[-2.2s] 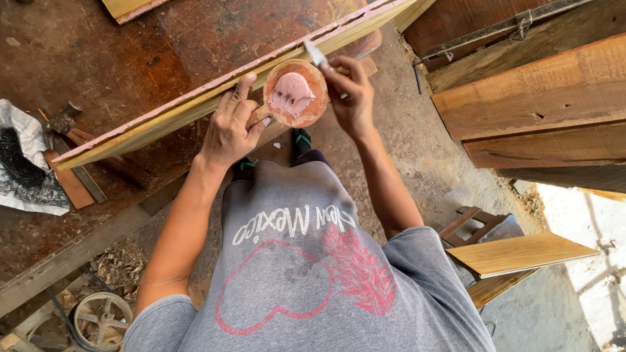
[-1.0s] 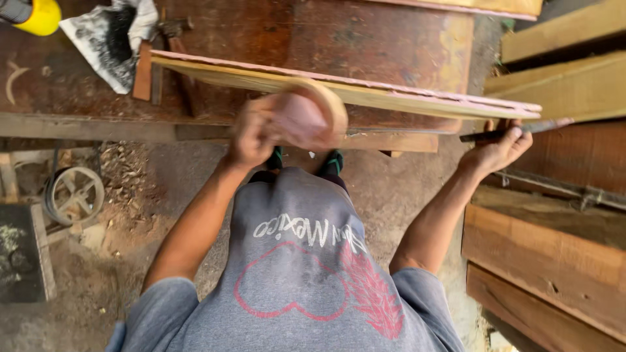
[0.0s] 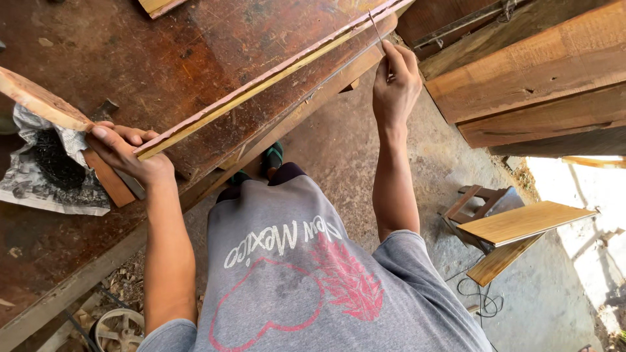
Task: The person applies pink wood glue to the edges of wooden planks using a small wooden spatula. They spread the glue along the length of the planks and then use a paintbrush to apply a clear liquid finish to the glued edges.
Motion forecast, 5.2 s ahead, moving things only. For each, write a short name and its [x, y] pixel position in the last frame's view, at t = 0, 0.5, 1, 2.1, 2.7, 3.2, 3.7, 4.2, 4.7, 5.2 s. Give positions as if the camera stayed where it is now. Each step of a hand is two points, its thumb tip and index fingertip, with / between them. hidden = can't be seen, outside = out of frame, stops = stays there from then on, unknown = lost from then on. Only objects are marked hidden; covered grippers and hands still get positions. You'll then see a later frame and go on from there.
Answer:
wide wooden plank with grooved edge: [289, 66] [288, 76] [288, 71] [304, 71] [279, 119] [281, 104] [291, 92] [296, 66] [299, 69] [288, 75]
round wooden paddle with pink glue: [41, 101] [55, 105] [56, 102] [103, 89] [130, 88] [129, 84] [136, 77] [97, 85] stops
small spatula knife: [381, 44] [361, 68] [360, 58] [323, 87] [136, 109] [125, 115] [150, 110] [342, 73] [358, 59] [318, 90]
left hand: [91, 129]/[108, 127] [96, 132]/[114, 129] [108, 130]/[119, 126] [126, 127]/[119, 118] [148, 130]/[136, 117] [149, 127]/[133, 116] [148, 122]/[128, 110] [136, 121]/[131, 113] [136, 120]/[128, 109] [138, 126]/[128, 114]
right hand: [383, 57]/[382, 43] [362, 80]/[362, 67] [361, 69]/[358, 56] [331, 105]/[324, 94] [154, 113]/[134, 113] [144, 113]/[125, 113] [169, 111]/[143, 113] [340, 88]/[342, 70] [358, 79]/[357, 64] [321, 106]/[320, 92]

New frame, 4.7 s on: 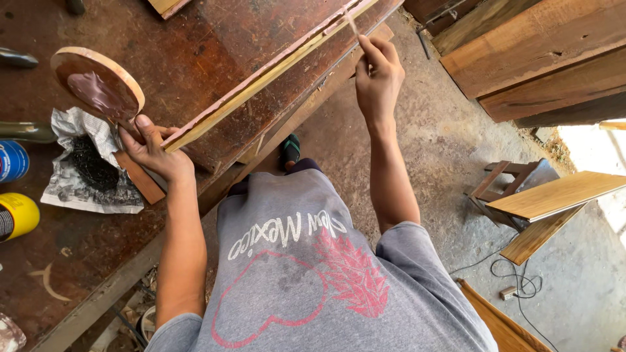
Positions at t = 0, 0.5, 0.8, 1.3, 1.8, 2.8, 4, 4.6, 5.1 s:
wide wooden plank with grooved edge: [298, 54] [288, 61] [287, 57] [271, 63] [265, 64] [263, 65] [273, 93] [278, 86] [272, 64]
round wooden paddle with pink glue: [98, 85] [97, 89] [99, 92] [86, 91] [89, 93] [86, 94] [124, 89] [132, 81] [102, 98]
small spatula knife: [359, 37] [319, 74] [345, 44] [319, 72] [294, 74] [306, 60] [142, 115] [121, 134] [289, 86]
left hand: [139, 119]/[131, 108] [141, 124]/[131, 113] [143, 126]/[128, 114] [130, 127]/[118, 115] [131, 128]/[118, 118] [130, 130]/[114, 119] [142, 129]/[124, 116] [150, 123]/[122, 111] [135, 129]/[124, 121]
right hand: [360, 59]/[357, 42] [323, 90]/[321, 76] [352, 70]/[347, 54] [321, 84]/[317, 69] [302, 92]/[296, 78] [317, 88]/[311, 73] [167, 117]/[136, 115] [142, 129]/[117, 131] [298, 104]/[292, 85]

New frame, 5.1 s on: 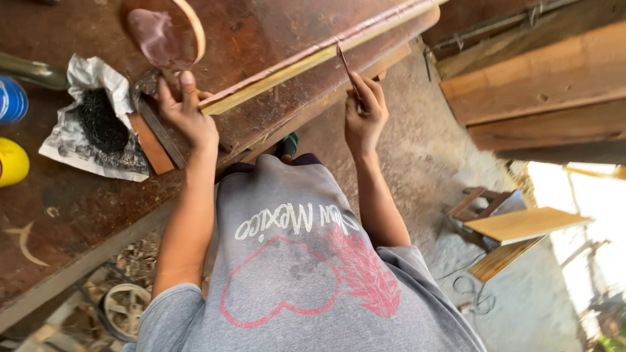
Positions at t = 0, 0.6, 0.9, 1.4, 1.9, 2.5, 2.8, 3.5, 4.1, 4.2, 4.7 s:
wide wooden plank with grooved edge: [337, 47] [329, 48] [320, 55] [320, 55] [321, 51] [324, 45] [327, 45] [336, 45] [334, 48] [328, 51] [319, 82]
round wooden paddle with pink glue: [163, 32] [155, 31] [156, 38] [160, 45] [153, 45] [157, 51] [159, 54] [161, 49] [164, 48] [164, 38] [180, 34]
small spatula knife: [349, 73] [354, 56] [327, 75] [325, 83] [321, 77] [312, 79] [286, 99] [279, 116] [266, 123] [260, 111] [167, 70]
left hand: [186, 73]/[177, 62] [183, 77]/[170, 63] [183, 81]/[171, 69] [181, 83]/[166, 69] [177, 82]/[161, 68] [173, 81]/[158, 69] [174, 82]/[156, 69] [172, 82]/[154, 68] [173, 81]/[153, 65] [171, 79]/[153, 63] [188, 83]/[168, 66]
right hand: [351, 94]/[353, 73] [362, 81]/[359, 61] [332, 98]/[328, 81] [333, 101]/[326, 84] [333, 96]/[327, 79] [323, 102]/[316, 84] [298, 119]/[288, 105] [291, 122]/[281, 108] [279, 132]/[265, 119] [276, 125]/[259, 113] [185, 80]/[156, 70]

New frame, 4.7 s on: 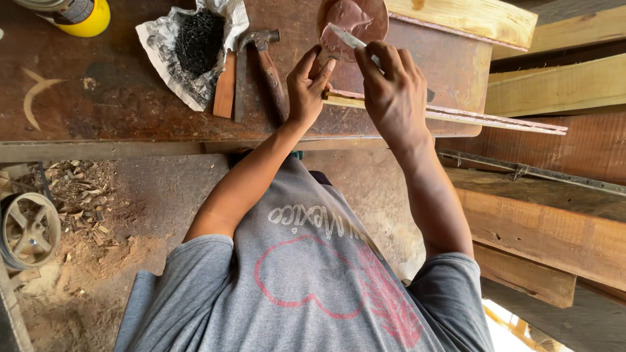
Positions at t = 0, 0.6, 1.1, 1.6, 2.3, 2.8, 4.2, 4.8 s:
wide wooden plank with grooved edge: [442, 114] [447, 113] [475, 102] [459, 97] [448, 95] [451, 96] [454, 91] [462, 88]
round wooden paddle with pink glue: [352, 26] [348, 30] [338, 30] [327, 33] [322, 42] [324, 45] hidden hidden
small spatula knife: [362, 48] [358, 57] [421, 126] [436, 115] [411, 111] [394, 124] [376, 108] [373, 105]
left hand: [332, 66]/[324, 46] [328, 69]/[322, 52] [329, 65]/[321, 46] [325, 63]/[318, 48] [321, 64]/[312, 48] [321, 66]/[312, 49] [320, 61]/[313, 42] [316, 60]/[310, 43]
right hand: [368, 62]/[356, 43] [371, 68]/[355, 56] [418, 140]/[427, 124] [426, 137]/[431, 120] [413, 134]/[415, 118] [394, 138]/[395, 123] [380, 132]/[378, 117] [370, 130]/[370, 114]

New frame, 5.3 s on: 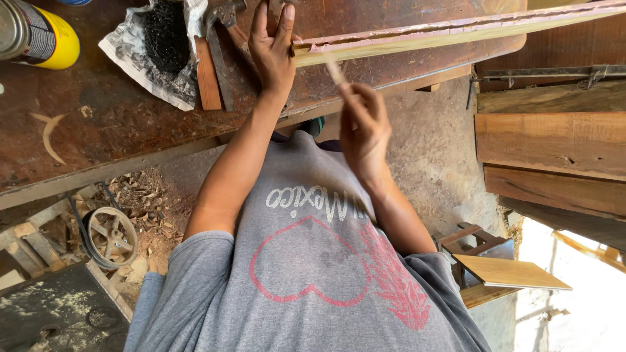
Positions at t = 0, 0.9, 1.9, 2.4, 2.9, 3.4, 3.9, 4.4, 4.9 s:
wide wooden plank with grooved edge: [460, 32] [460, 28] [455, 33] [469, 54] [491, 50] [480, 49] [503, 60] [482, 77] [410, 96]
round wooden paddle with pink glue: hidden hidden outside outside outside outside outside outside [181, 13]
small spatula knife: [341, 83] [325, 69] [419, 54] [483, 73] [527, 89] [565, 63] [563, 145] [614, 119] [558, 115]
left hand: [290, 16]/outside [294, 11]/outside [299, 3]/outside [324, 7]/outside outside [329, 7]/outside outside [269, 7]/outside [194, 48]/[186, 40]
right hand: [344, 98]/[338, 80] [334, 96]/[330, 74] [397, 85]/[407, 65] [471, 84]/[487, 71] [515, 91]/[531, 82] [557, 75]/[560, 68] [560, 145]/[564, 144] [614, 108]/[620, 102] [548, 104]/[537, 116]

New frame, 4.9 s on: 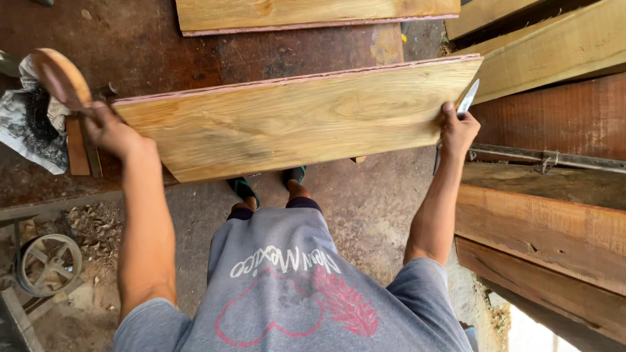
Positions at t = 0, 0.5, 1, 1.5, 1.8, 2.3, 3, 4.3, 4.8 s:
wide wooden plank with grooved edge: [298, 117] [293, 130] [284, 124] [319, 165] [319, 165] [319, 165] [319, 165] hidden hidden
round wooden paddle with pink glue: [62, 78] [83, 99] [89, 65] [50, 159] [31, 178] [22, 180] [22, 180] hidden hidden
small spatula knife: [459, 114] [440, 111] [431, 113] [347, 146] [222, 172] [71, 179] hidden hidden hidden
stained cut plastic container: outside outside outside outside outside outside outside [223, 204] [344, 252]
small paintbrush: hidden hidden hidden hidden hidden outside [28, 152] [289, 248] [408, 334]
left hand: [97, 105]/[93, 100] [115, 118]/[116, 115] [125, 105]/[116, 100] [90, 182]/[88, 186] [71, 191]/[69, 198] [31, 206]/[30, 213] outside [204, 241]/[194, 210] [347, 273]/[344, 242]
right hand: [445, 106]/[443, 119] [423, 99]/[430, 112] [421, 111]/[429, 114] [344, 148]/[345, 139] [224, 177]/[222, 164] [87, 184]/[73, 172] [53, 156]/[41, 144] [292, 235]/[302, 222] [395, 322]/[396, 317]

